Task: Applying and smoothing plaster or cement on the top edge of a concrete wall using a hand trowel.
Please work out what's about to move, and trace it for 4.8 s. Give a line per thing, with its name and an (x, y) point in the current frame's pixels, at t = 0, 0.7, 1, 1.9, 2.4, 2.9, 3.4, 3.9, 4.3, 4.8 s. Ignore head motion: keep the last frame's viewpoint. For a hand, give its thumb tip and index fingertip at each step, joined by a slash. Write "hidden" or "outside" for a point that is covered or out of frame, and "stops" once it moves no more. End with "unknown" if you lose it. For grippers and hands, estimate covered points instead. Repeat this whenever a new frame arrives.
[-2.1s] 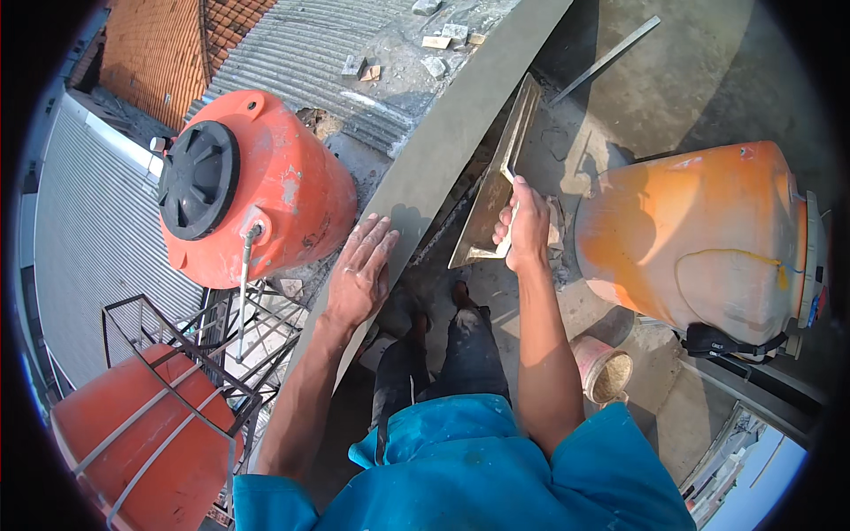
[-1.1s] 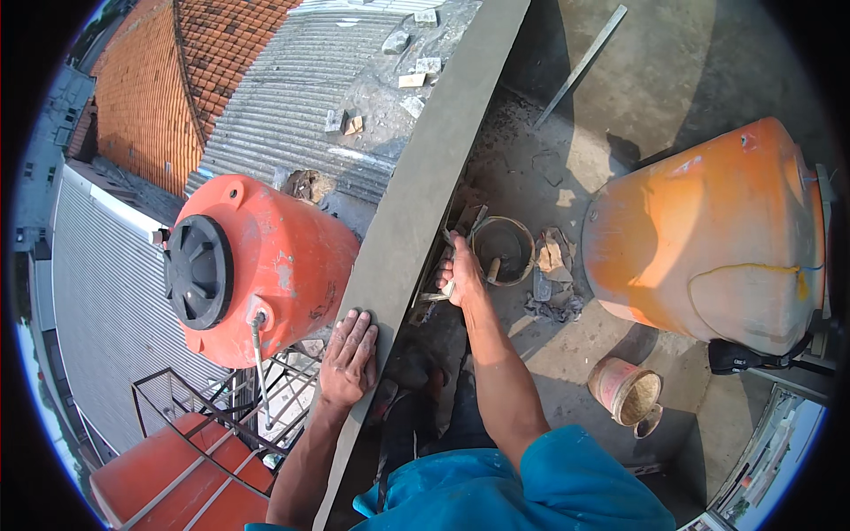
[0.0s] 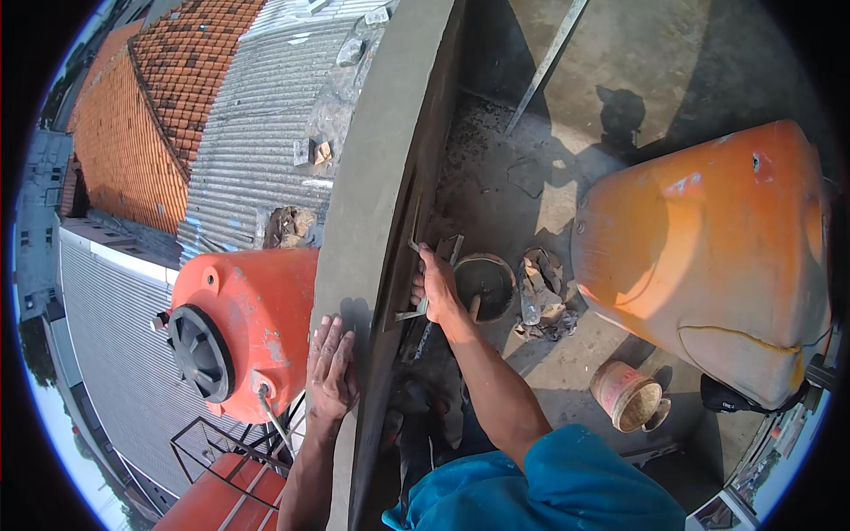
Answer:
long rectangular plastering trowel with white handle: (408, 259) (407, 176) (410, 241) (395, 237) (410, 190) (420, 175) (405, 212) (389, 264) (396, 228) (385, 317)
left hand: (345, 354)/(351, 333) (348, 304)/(355, 282) (347, 305)/(355, 282) (344, 305)/(354, 282) (352, 308)/(360, 284) (354, 305)/(365, 281) (350, 307)/(359, 283) (348, 308)/(355, 284) (348, 307)/(359, 282) (352, 307)/(363, 282)
right hand: (424, 238)/(422, 261) (428, 169)/(420, 197) (422, 231)/(415, 251) (406, 228)/(405, 254) (424, 189)/(424, 214) (428, 184)/(419, 207) (412, 222)/(404, 244) (399, 259)/(397, 280) (410, 230)/(409, 255) (394, 302)/(394, 321)

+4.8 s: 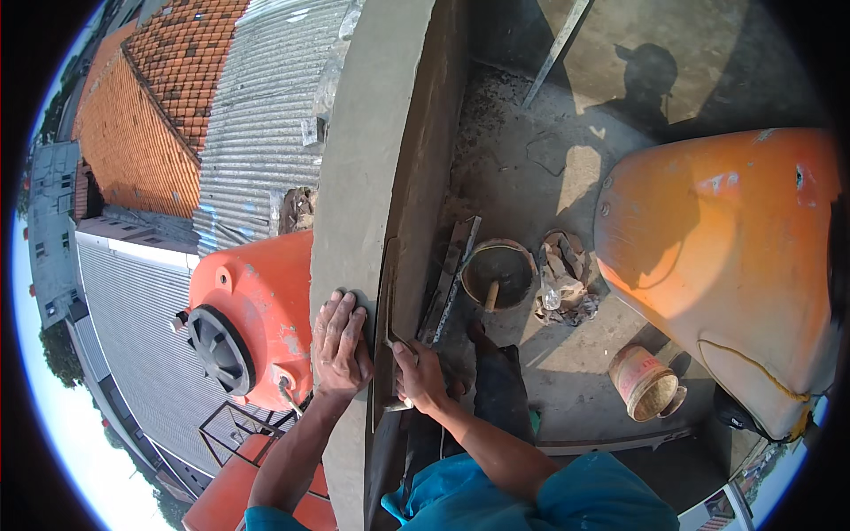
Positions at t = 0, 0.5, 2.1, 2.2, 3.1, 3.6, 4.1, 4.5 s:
long rectangular plastering trowel with white handle: (388, 339) (476, 247) (539, 18) (536, 17) (515, 47) (521, 53) (517, 70) (491, 44)
left hand: (353, 332)/(361, 309) (350, 326)/(358, 304) (372, 330)/(371, 307) stops
right hand: (396, 324)/(398, 340) (490, 245)/(486, 268) (542, 5)/(571, 4) (540, 4)/(568, 2) (523, 33)/(552, 24) (523, 36)/(548, 31) (524, 60)/(553, 49) (485, 33)/(516, 27)

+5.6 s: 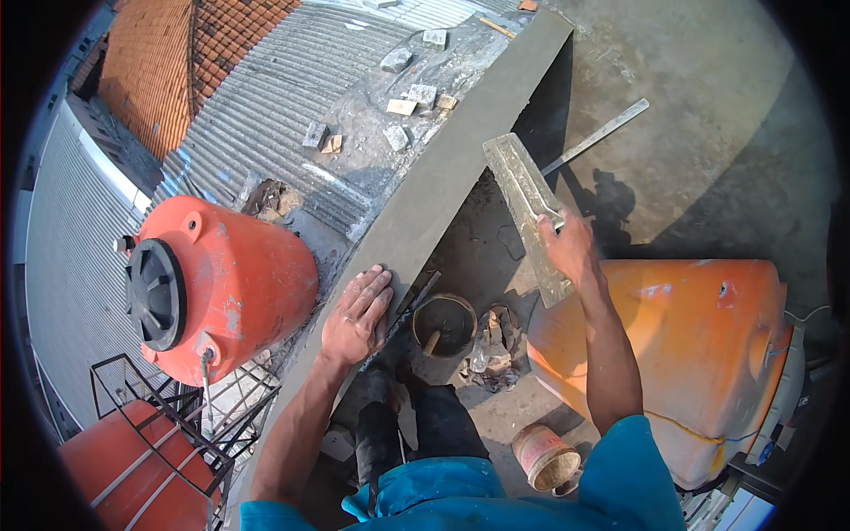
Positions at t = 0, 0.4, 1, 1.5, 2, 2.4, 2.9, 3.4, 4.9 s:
long rectangular plastering trowel with white handle: (533, 215) (469, 232) (449, 279) (396, 319) (424, 261) (494, 157) (517, 128) (538, 172) (490, 197)
left hand: (380, 310)/(389, 291) (340, 340)/(349, 329) (373, 447)/(383, 439) (348, 419)/(357, 407) (372, 345)/(390, 328) (395, 276)/(408, 252) (389, 281)/(403, 257) stops
right hand: (542, 216)/(561, 211) (476, 247)/(497, 242) (461, 280)/(453, 297) (415, 303)/(410, 324) (442, 251)/(433, 266) (514, 155)/(503, 176) (532, 129)/(522, 149) (552, 176)/(545, 189) (513, 199)/(531, 199)

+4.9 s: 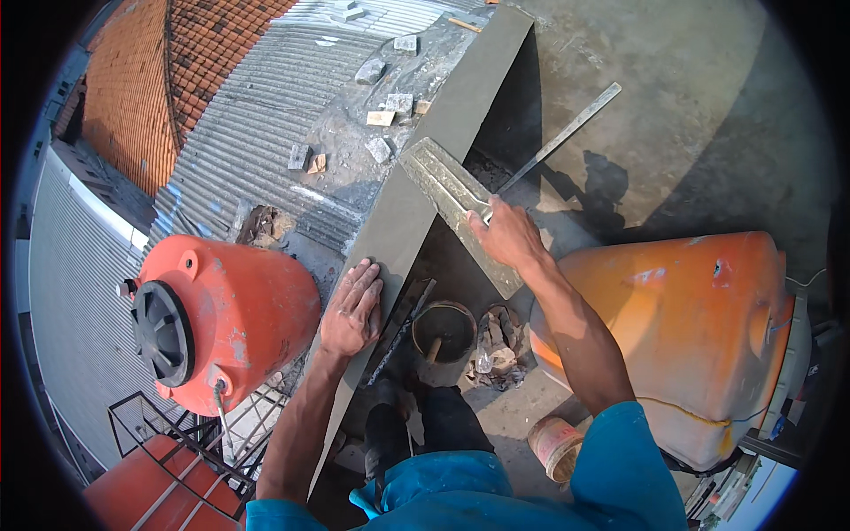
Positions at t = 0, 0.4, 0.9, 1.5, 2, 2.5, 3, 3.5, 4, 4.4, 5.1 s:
long rectangular plastering trowel with white handle: (464, 212) (422, 242) (393, 293) (493, 149) (474, 176) (509, 195) (532, 156) (521, 122) (447, 203) (467, 167) (506, 177)
left hand: (372, 302)/(379, 282) (422, 373)/(429, 361) (435, 475)/(438, 459) (368, 489)/(371, 486) (365, 486)/(369, 485) (361, 480)/(366, 479) (362, 482)/(368, 477) (366, 480)/(370, 478) (362, 483)/(367, 481) (360, 481)/(365, 479) (376, 477)/(374, 475)
right hand: (486, 212)/(506, 208) (443, 262)/(465, 251) (416, 297)/(437, 286) (511, 144)/(503, 166) (486, 174)/(480, 197) (520, 205)/(519, 214) (534, 176)/(551, 170) (530, 118)/(529, 138) (464, 200)/(457, 222) (480, 170)/(474, 193) (509, 173)/(527, 177)

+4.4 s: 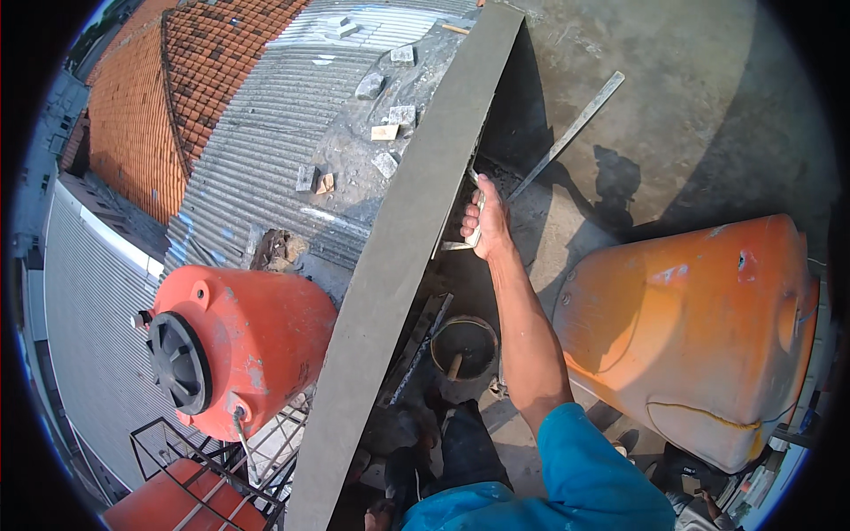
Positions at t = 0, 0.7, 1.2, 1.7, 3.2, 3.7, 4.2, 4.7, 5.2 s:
long rectangular plastering trowel with white handle: (465, 179) (508, 185) (472, 240) (434, 316) (419, 280) (462, 195) (483, 150) (481, 136) (475, 143)
left hand: (383, 503)/(388, 500) (398, 499)/(397, 496) (400, 496)/(397, 491) (389, 499)/(390, 496) (382, 510)/(381, 506) (384, 501)/(383, 498) (384, 496)/(387, 493) (400, 484)/(400, 477) (363, 443)/(366, 424)
right hand: (479, 180)/(476, 206) (510, 181)/(531, 183) (478, 246)/(502, 241) (442, 328)/(468, 315) (438, 277)/(435, 303) (482, 189)/(476, 214) (498, 148)/(495, 173) (497, 132)/(489, 155) (490, 146)/(483, 166)

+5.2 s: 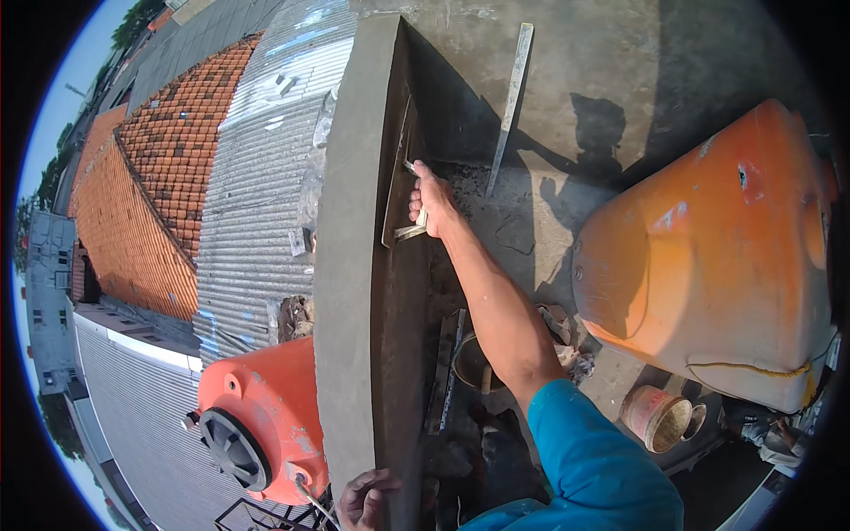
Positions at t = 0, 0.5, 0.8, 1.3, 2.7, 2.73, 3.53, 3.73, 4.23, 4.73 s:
long rectangular plastering trowel with white handle: (401, 170) (483, 306) (580, 412) (613, 467) hidden hidden (683, 454) (681, 462) (623, 462) (557, 472)
left hand: (377, 492)/(378, 474) (404, 484)/(402, 471) (463, 507)/(471, 500) (481, 522)/(476, 514) (598, 415)/(594, 403) (599, 414)/(594, 402) (586, 458)/(581, 446) (576, 479)/(573, 464) (533, 510)/(527, 491) (511, 517)/(500, 501)
right hand: (417, 166)/(419, 189) (484, 321)/(489, 327) (578, 415)/(588, 417) (612, 466)/(611, 468) (650, 397)/(652, 391) (648, 397)/(649, 391) (680, 450)/(685, 452) (684, 457)/(684, 462) (628, 473)/(639, 460) (569, 490)/(580, 465)

